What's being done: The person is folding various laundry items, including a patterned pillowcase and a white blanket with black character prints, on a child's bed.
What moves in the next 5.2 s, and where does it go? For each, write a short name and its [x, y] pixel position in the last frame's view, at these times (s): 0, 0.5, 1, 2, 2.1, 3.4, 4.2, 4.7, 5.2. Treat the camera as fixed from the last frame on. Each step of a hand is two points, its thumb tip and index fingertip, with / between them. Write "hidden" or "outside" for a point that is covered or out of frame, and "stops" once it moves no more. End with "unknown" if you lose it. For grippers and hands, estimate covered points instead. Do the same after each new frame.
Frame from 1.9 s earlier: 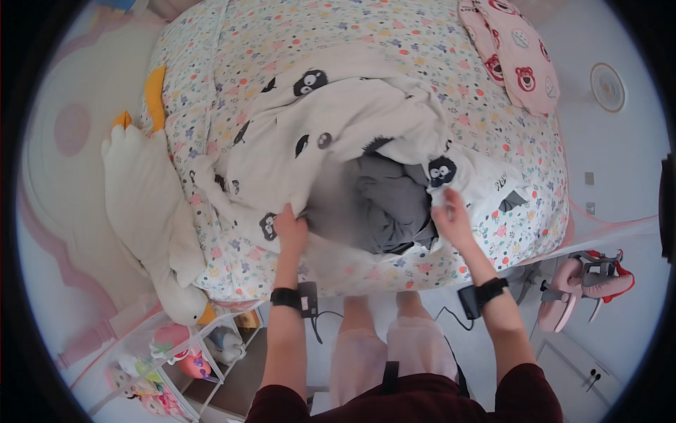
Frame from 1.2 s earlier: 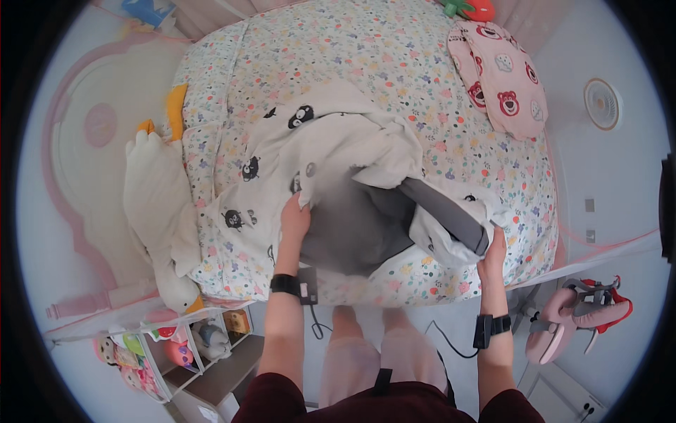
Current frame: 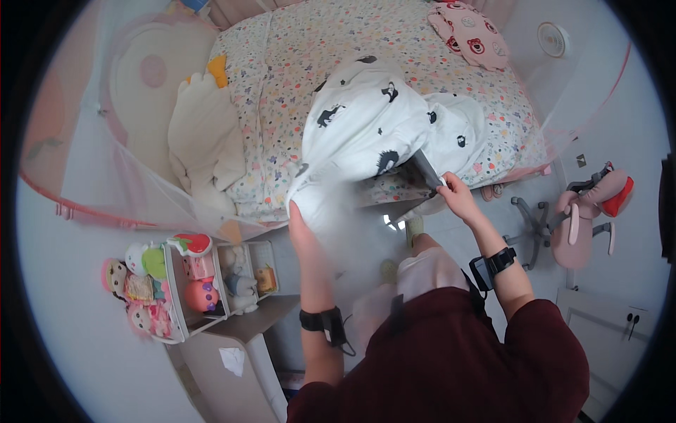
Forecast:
white and gray blanket with black character prints: [370, 143] [396, 153] [422, 67] [366, 114] [365, 114] [375, 93] [409, 85] [431, 164] [509, 278]
left hand: [291, 203]/[307, 186] [271, 155]/[289, 137] [263, 34]/[277, 23] [365, 165]/[366, 168] [364, 164]/[363, 165] [361, 151]/[353, 150] [386, 190]/[388, 190] [348, 264]/[356, 258] [374, 364]/[377, 333]
right hand: [440, 187]/[442, 184] [546, 174]/[541, 163] [570, 58]/[566, 55] [399, 125]/[407, 131] [398, 121]/[404, 130] [401, 157]/[424, 159] [492, 138]/[483, 140] [575, 237]/[569, 224] [596, 319]/[596, 304]

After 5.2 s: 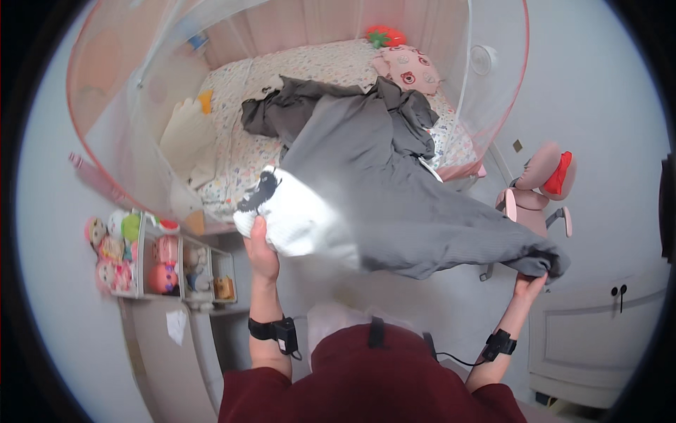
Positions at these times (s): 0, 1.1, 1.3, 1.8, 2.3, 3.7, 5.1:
white and gray blanket with black character prints: [375, 180] [404, 170] [377, 132] [328, 124] [328, 154] [338, 122] [330, 117]
left hand: [253, 219]/[259, 198] [279, 174]/[271, 168] [319, 89]/[324, 96] [323, 169]/[312, 171] [331, 229]/[327, 225] [341, 142]/[338, 142] [343, 138]/[345, 142]
right hand: [548, 263]/[543, 250] [557, 203]/[553, 193] [520, 149]/[516, 142] [397, 128]/[406, 128] [388, 161]/[409, 160] [373, 116]/[377, 114] [353, 105]/[354, 101]

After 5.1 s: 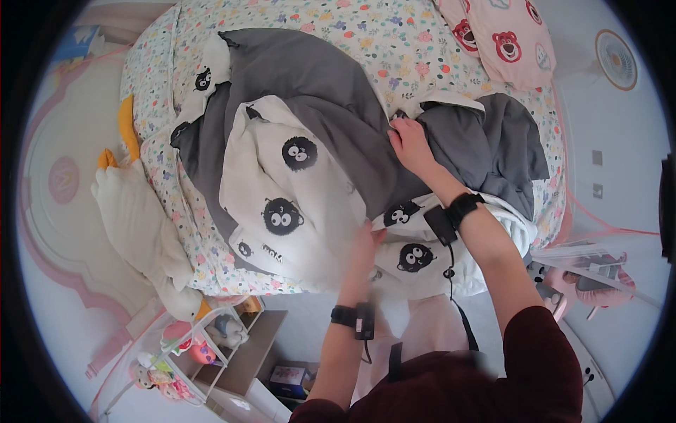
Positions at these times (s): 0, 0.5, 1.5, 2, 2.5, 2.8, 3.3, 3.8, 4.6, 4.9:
white and gray blanket with black character prints: [338, 169] [344, 244] outside [503, 381] outside outside outside outside outside outside
left hand: [369, 223]/[372, 217] [359, 309]/[364, 296] outside [392, 388]/[393, 373] outside outside unknown
right hand: [389, 136]/[391, 126] [374, 329]/[379, 309] unknown

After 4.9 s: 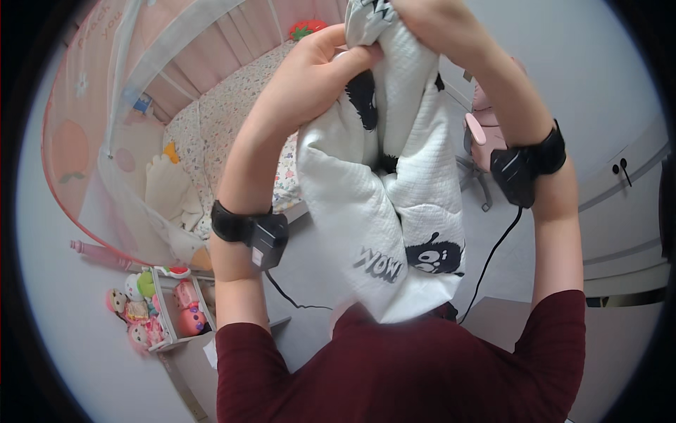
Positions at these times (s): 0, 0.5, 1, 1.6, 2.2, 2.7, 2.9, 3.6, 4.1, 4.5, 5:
white and gray blanket with black character prints: [380, 185] [377, 168] [376, 156] [345, 142] [257, 5] [289, 122] [310, 158] [297, 140] [309, 151] stops
left hand: [383, 60]/[383, 44] [313, 59]/[322, 60] [229, 46]/[238, 40] [230, 85]/[234, 72] unknown
right hand: [379, 2]/outside [434, 228]/[431, 219] [498, 126]/[501, 96] [429, 56]/[429, 35] unknown

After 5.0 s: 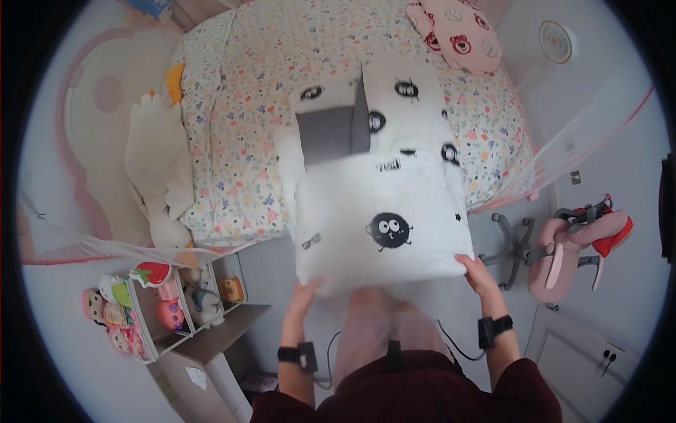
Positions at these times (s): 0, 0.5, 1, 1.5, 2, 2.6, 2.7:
white and gray blanket with black character prints: [375, 180] [359, 128] [357, 126] [433, 98] [502, 116] [503, 112] [504, 104]
left hand: [318, 277]/[315, 268] [307, 109]/[283, 99] [306, 136]/[294, 137] [382, 70]/[381, 65] [480, 78]/[468, 61] [460, 103]/[449, 96] [457, 107]/[445, 98]
right hand: [459, 251]/[456, 248] [412, 87]/[421, 70] [410, 106]/[423, 107] [480, 123]/[472, 126] [518, 162]/[511, 160] [521, 152]/[532, 158] [523, 143]/[539, 145]

